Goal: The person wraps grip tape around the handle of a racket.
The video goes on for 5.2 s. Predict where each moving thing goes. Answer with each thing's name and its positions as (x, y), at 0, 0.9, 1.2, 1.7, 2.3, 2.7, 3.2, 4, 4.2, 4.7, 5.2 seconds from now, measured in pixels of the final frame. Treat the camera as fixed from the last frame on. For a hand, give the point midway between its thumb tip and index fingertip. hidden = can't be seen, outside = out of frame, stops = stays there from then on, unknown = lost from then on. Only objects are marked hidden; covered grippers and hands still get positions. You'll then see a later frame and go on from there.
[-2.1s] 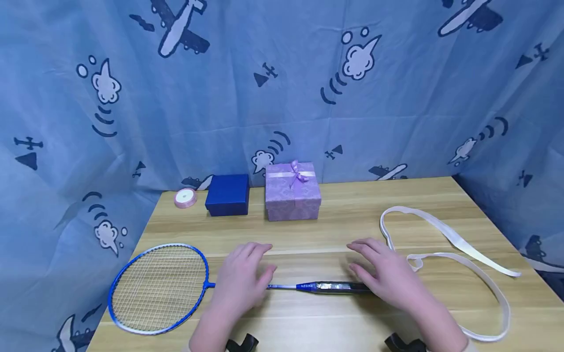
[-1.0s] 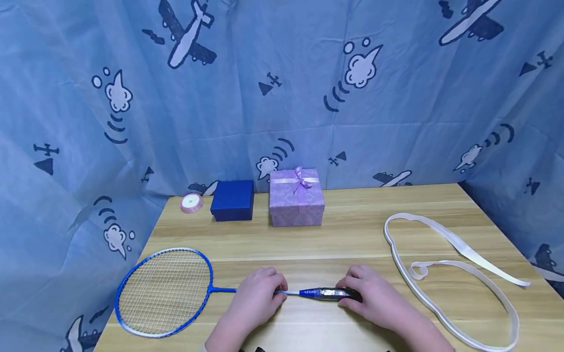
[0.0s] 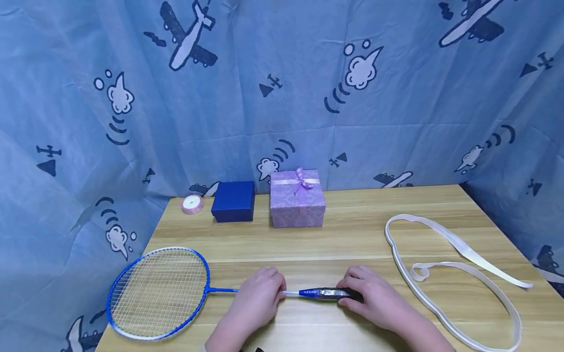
blue badminton racket: (248, 291) (239, 261) (246, 242) (255, 195) (251, 163) (243, 136) (250, 111) (259, 98) (259, 98) (259, 96) (270, 103)
white grip tape strip: (459, 266) (459, 266) (459, 266) (459, 266) (459, 266) (459, 266) (459, 266) (459, 266) (459, 266) (437, 311) (406, 292)
left hand: (293, 292) (285, 271) (301, 256) (312, 260) (321, 237) (317, 221) (316, 210) (311, 210) (312, 212) (311, 210) (316, 213)
right hand: (347, 296) (344, 287) (346, 279) (350, 259) (340, 245) (328, 231) (320, 227) (408, 246) (422, 264) (427, 273) (401, 232)

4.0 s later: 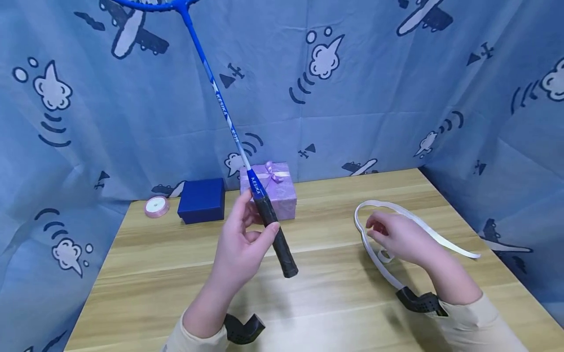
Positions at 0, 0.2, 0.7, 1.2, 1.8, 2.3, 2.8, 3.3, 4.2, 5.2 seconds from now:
blue badminton racket: (216, 89) (216, 89) (215, 87) (229, 94) (232, 94) (239, 97) (255, 104) (260, 102) (273, 107) (284, 111)
white grip tape strip: (423, 226) (423, 226) (402, 303) (368, 304) (375, 209) (369, 201) (364, 190) (356, 197) (360, 208) (352, 208)
left hand: (280, 206) (281, 208) (280, 206) (285, 209) (286, 208) (289, 209) (298, 214) (299, 218) (308, 225) (310, 227)
right hand: (376, 233) (389, 248) (393, 256) (369, 220) (339, 197) (329, 188) (312, 200) (311, 206) (320, 215) (312, 209)

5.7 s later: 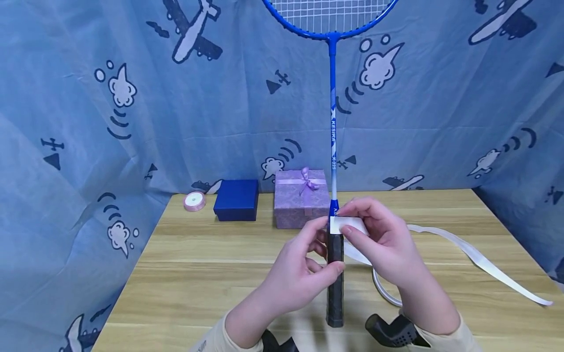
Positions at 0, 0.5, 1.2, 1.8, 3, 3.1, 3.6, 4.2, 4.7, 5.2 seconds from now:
blue badminton racket: (333, 119) (329, 120) (343, 114) (338, 118) (342, 121) (343, 121) (346, 120) (352, 123) (347, 121) (352, 124)

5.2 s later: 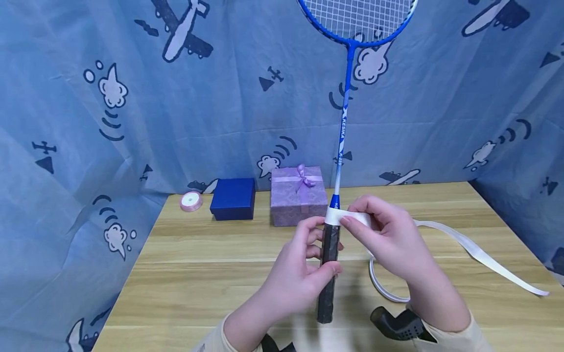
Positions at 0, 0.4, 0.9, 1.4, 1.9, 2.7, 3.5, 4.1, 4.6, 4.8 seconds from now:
blue badminton racket: (344, 119) (349, 118) (341, 115) (337, 119) (358, 120) (357, 119) (357, 119) (343, 120) (341, 119) (332, 121)
left hand: (346, 242) (347, 243) (349, 250) (349, 245) (348, 245) (349, 246) (350, 249) (355, 255) (340, 242) (340, 241)
right hand: (354, 220) (355, 219) (343, 224) (336, 226) (337, 225) (355, 233) (356, 231) (347, 231) (336, 223) (337, 225)

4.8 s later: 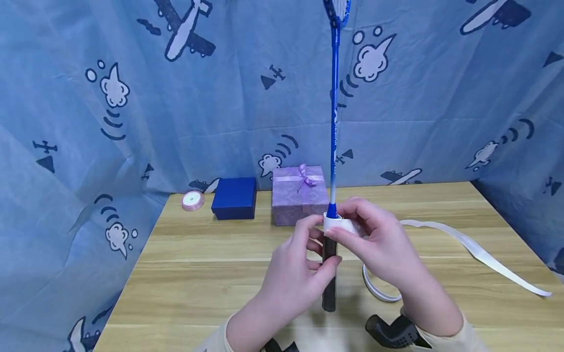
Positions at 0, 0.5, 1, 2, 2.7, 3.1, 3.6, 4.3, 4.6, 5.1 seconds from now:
blue badminton racket: (334, 119) (325, 123) (329, 124) (319, 123) (324, 129) (317, 127) (318, 122) (312, 127) stops
left hand: (342, 240) (343, 241) (343, 242) (339, 228) stops

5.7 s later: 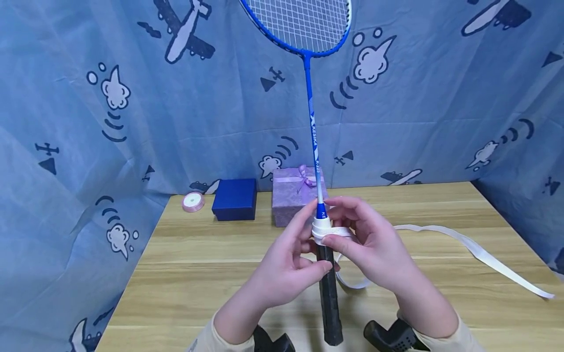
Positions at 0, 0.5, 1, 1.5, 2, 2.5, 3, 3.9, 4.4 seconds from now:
right hand: (334, 220) (332, 221) (335, 222) (336, 218) (330, 219) (331, 220) (331, 218) (340, 231) (340, 229)

